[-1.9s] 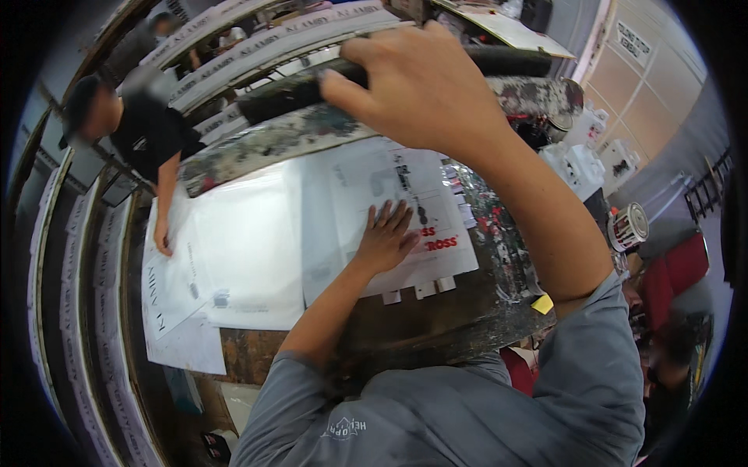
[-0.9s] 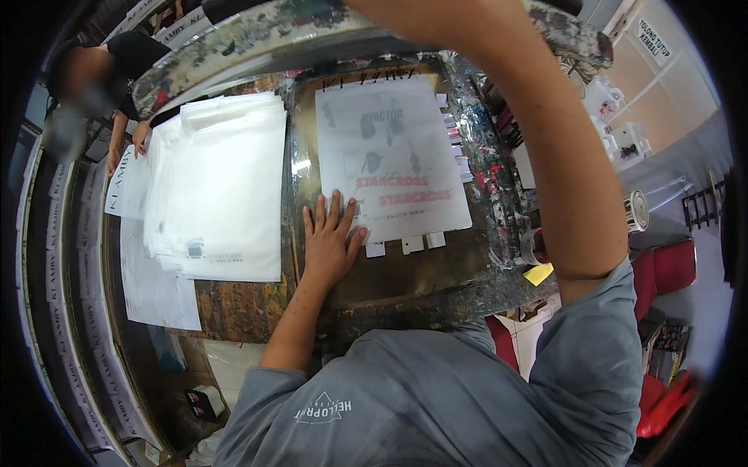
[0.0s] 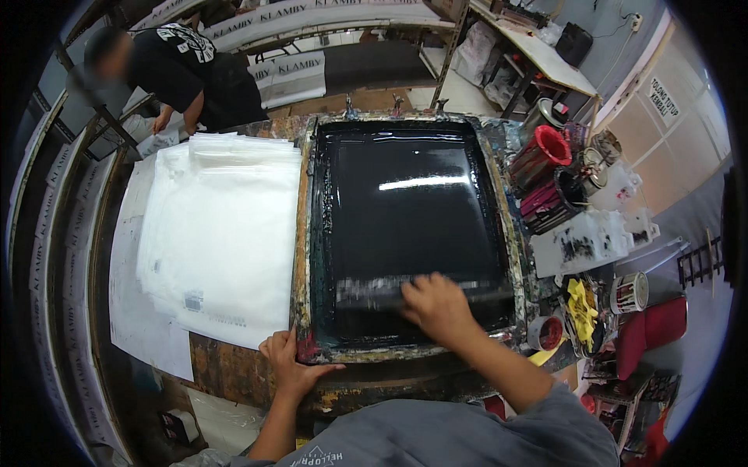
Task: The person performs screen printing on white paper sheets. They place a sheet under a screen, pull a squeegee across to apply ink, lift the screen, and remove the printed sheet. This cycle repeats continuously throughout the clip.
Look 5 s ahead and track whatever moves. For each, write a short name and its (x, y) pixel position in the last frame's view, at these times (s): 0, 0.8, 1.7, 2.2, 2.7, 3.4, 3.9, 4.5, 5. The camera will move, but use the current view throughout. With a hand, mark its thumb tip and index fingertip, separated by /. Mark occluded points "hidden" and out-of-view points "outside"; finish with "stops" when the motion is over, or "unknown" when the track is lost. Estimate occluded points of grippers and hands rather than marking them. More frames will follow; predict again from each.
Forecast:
paint-stained screen printing frame: (409, 233) (409, 233) (408, 135) (410, 74) (413, 128) (418, 128) (399, 114) (416, 126) (418, 230)
long black squeegee: (423, 292) (409, 211) (473, 67) (469, 13) (493, 83) (491, 69) (519, 86) (551, 109) (432, 324)
translucent white sheet: hidden hidden (433, 277) (400, 236) (199, 247) (119, 202) stops
translucent white sheet: (224, 239) (224, 239) (224, 239) (224, 239) (278, 242) (376, 244) (419, 242) (418, 259) (418, 259)
left hand: (343, 369)/(299, 333) (348, 366)/(290, 325) (328, 176)/(323, 164) (286, 169)/(286, 177) (128, 279)/(122, 282) (449, 284)/(443, 226) (400, 296)/(385, 260) (369, 303)/(344, 265) (337, 355)/(298, 317)
right hand: (405, 313)/(410, 293) (389, 221)/(400, 204) (451, 50)/(489, 68) (446, 3)/(476, 19) (454, 76)/(485, 82) (433, 61)/(462, 45) (455, 35)/(519, 111) (446, 62)/(491, 78) (408, 336)/(419, 317)

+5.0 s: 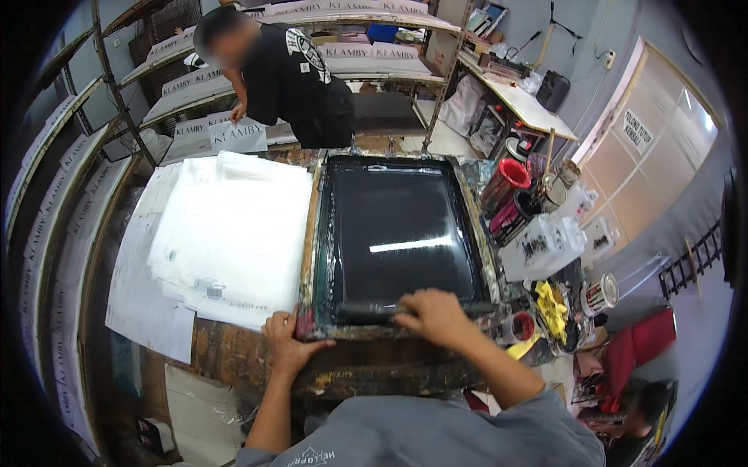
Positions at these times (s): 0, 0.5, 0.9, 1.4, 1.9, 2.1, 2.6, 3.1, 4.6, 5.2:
paint-stained screen printing frame: (403, 239) (389, 247) (389, 247) (401, 236) (401, 164) (403, 106) (388, 115) (404, 154) (398, 150) (396, 245)
long black squeegee: (415, 311) (401, 214) (397, 169) (417, 302) (441, 127) (438, 66) (435, 78) (443, 125) (446, 129) (409, 308)
translucent white sheet: (403, 250) (403, 250) (403, 250) (403, 250) (403, 250) (397, 251) (335, 252) (216, 254) stops
left hand: (331, 345)/(299, 309) (333, 365)/(295, 318) (339, 361)/(289, 323) (332, 338)/(291, 306) (315, 199)/(313, 194) (343, 184)/(339, 179) (236, 237)/(234, 243) (218, 281)/(210, 258) (332, 274)/(299, 236) (332, 359)/(298, 331)
right hand: (395, 319)/(404, 306) (383, 225)/(389, 212) (377, 175)/(386, 168) (393, 312)/(406, 293) (417, 128)/(441, 129) (403, 53)/(427, 55) (411, 58)/(444, 95) (406, 111)/(431, 109) (398, 107)/(432, 116) (388, 326)/(394, 307)

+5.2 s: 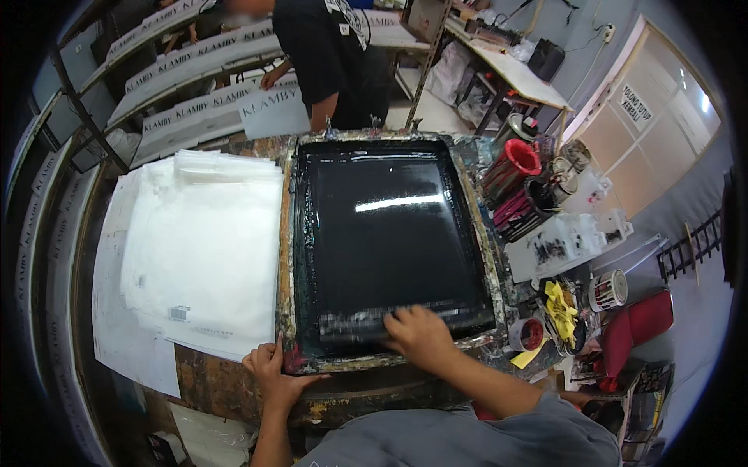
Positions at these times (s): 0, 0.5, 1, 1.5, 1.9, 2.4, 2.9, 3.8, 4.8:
paint-stained screen printing frame: (388, 245) (388, 245) (386, 233) (392, 197) (370, 98) (387, 128) (390, 133) (369, 122) (391, 121)
long black squeegee: (407, 323) (385, 150) (405, 264) (452, 182) (441, 33) (455, 68) (462, 109) (501, 65) (463, 102)
translucent white sheet: (198, 261) (198, 261) (198, 261) (198, 261) (384, 256) (385, 249) (234, 280) (194, 291) (194, 291)
translucent white sheet: (208, 255) (208, 255) (208, 255) (208, 255) (208, 255) (208, 255) (267, 254) (384, 249) (390, 252)
left hand: (326, 380)/(285, 352) (334, 388)/(275, 345) (335, 369)/(277, 332) (251, 275)/(211, 230) (320, 182)/(318, 180) (323, 180)/(323, 178) (154, 301)/(158, 305) (451, 295)/(441, 255) (371, 316)/(355, 284)
right hand: (384, 344)/(390, 324) (358, 158)/(373, 152) (383, 277)/(395, 261) (421, 196)/(453, 172) (424, 19)/(442, 33) (425, 60)/(457, 80) (425, 108)/(456, 100) (452, 42)/(475, 85) (411, 90)/(450, 103)

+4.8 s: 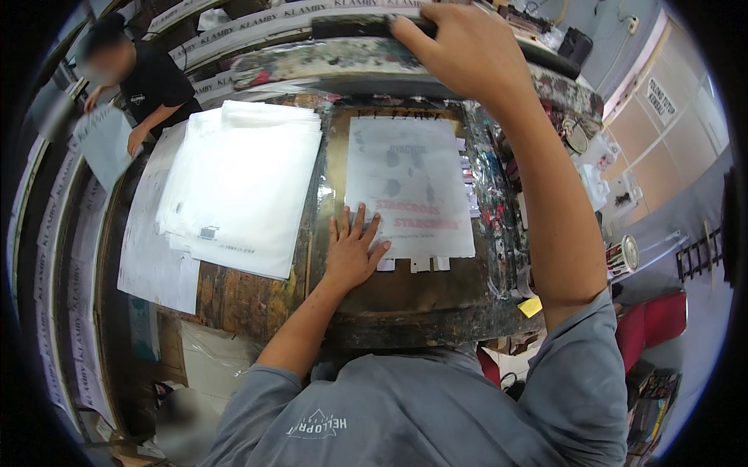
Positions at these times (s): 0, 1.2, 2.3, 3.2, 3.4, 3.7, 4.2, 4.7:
paint-stained screen printing frame: (409, 68) (409, 178) (406, 175) (381, 51) (388, 54) (401, 64) (406, 78) (403, 70)
long black squeegee: (444, 33) (418, 262) (418, 187) outside outside (429, 6) (442, 35) (439, 20)
translucent white sheet: (409, 187) hidden hidden (400, 149) (401, 151) (355, 137) (184, 171) (184, 171)
translucent white sheet: (243, 189) (243, 189) (243, 189) (243, 189) (243, 189) (267, 188) (313, 188) (364, 188)
left hand: (387, 245)/(375, 215) (340, 297)/(305, 263) (343, 298)/(293, 260) (357, 125)/(355, 121) (352, 129)/(351, 129) (272, 164)/(270, 169) (167, 219)/(151, 213) (408, 222)/(403, 188)
right hand: (404, 22)/(440, 38) (400, 283)/(403, 263) (396, 193)/(408, 182) outside outside outside/(434, 6) (411, 27)/(443, 35) (405, 11)/(434, 19)

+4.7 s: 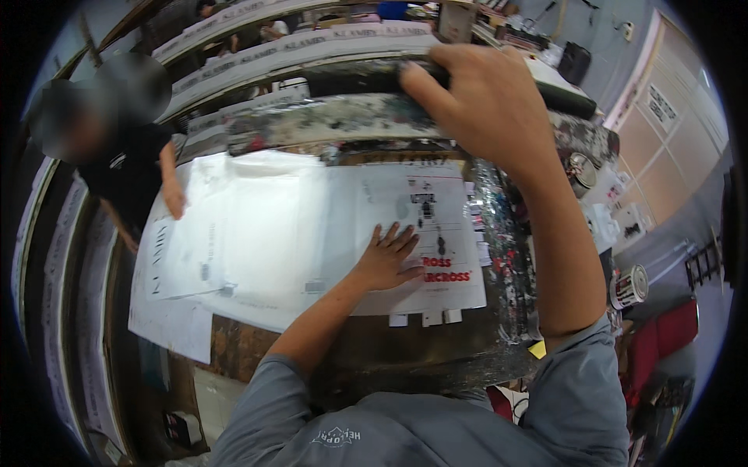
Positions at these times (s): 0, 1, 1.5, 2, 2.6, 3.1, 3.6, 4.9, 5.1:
paint-stained screen printing frame: (409, 123) (409, 119) (417, 227) (415, 234) (417, 227) (420, 181) (385, 73) (415, 116) (419, 113)
long black squeegee: (450, 79) (445, 245) (439, 294) (419, 202) (426, 214) (461, 162) hidden (467, 83) (462, 79)
translucent white sheet: (374, 239) (419, 241) hidden hidden hidden (397, 265) (413, 238) (183, 264) (183, 264)
translucent white sheet: hidden (246, 239) (246, 239) (246, 239) (246, 239) (246, 239) (246, 239) (271, 249) (317, 243)
left hand: (418, 273)/(412, 236) (385, 304)/(375, 272) (346, 332)/(313, 289) (353, 360)/(314, 324) (355, 348)/(309, 308) (310, 233)/(260, 207) (359, 174)/(358, 171) (269, 284)/(262, 260) (375, 278)/(372, 250)
right hand: (413, 73)/(444, 76) (414, 55)/(458, 99) (422, 308)/(432, 286) (400, 215)/(408, 204) (404, 223)/(415, 212) (439, 168)/(462, 158) (407, 16)/(445, 29) (420, 76)/(448, 79) (418, 68)/(446, 72)

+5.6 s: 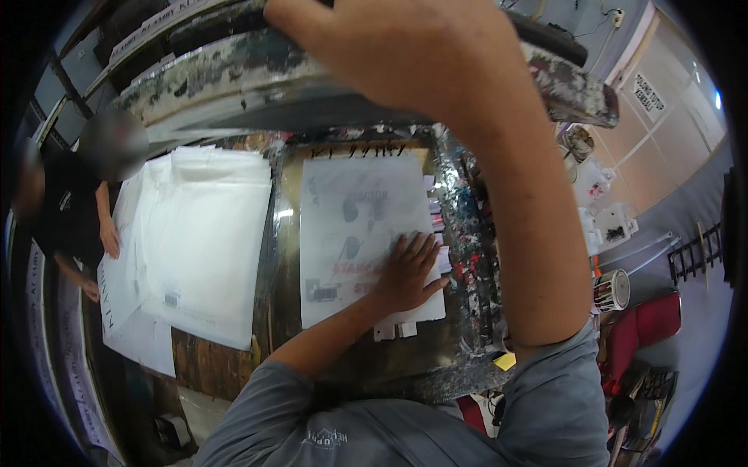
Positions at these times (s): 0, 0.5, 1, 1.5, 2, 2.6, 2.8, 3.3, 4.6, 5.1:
paint-stained screen printing frame: (339, 82) (344, 107) (366, 240) (366, 237) (366, 232) (364, 171) (358, 118) (346, 114) (272, 115) (346, 107)
long black squeegee: (427, 12) (400, 240) (386, 324) (368, 177) (374, 209) (378, 156) (355, 49) (356, 49) hidden (371, 119)
translucent white sheet: (368, 239) (367, 247) hidden hidden hidden (362, 255) (362, 255) (298, 243) (225, 268) (225, 268)
translucent white sheet: (205, 251) (205, 251) (205, 251) (205, 251) (205, 251) (205, 251) (205, 251) hidden (370, 245) (372, 243)
left hand: (440, 280)/(438, 243) (335, 311)/(323, 278) (302, 354)/(261, 311) (309, 374)/(264, 330) (307, 365)/(260, 323) (229, 235)/(195, 215) (297, 175)/(293, 165) (208, 231)/(209, 234) (410, 300)/(402, 249) (340, 310)/(327, 274)
right hand: (297, 13)/(364, 21) (286, 27)/(381, 80) (365, 338)/(376, 319) (345, 191)/(356, 179) (345, 219)/(361, 207) (319, 165)/(368, 145) (305, 54)/(364, 54) (313, 52)/(360, 48) (302, 70)/(385, 90) (287, 83)/(371, 90)

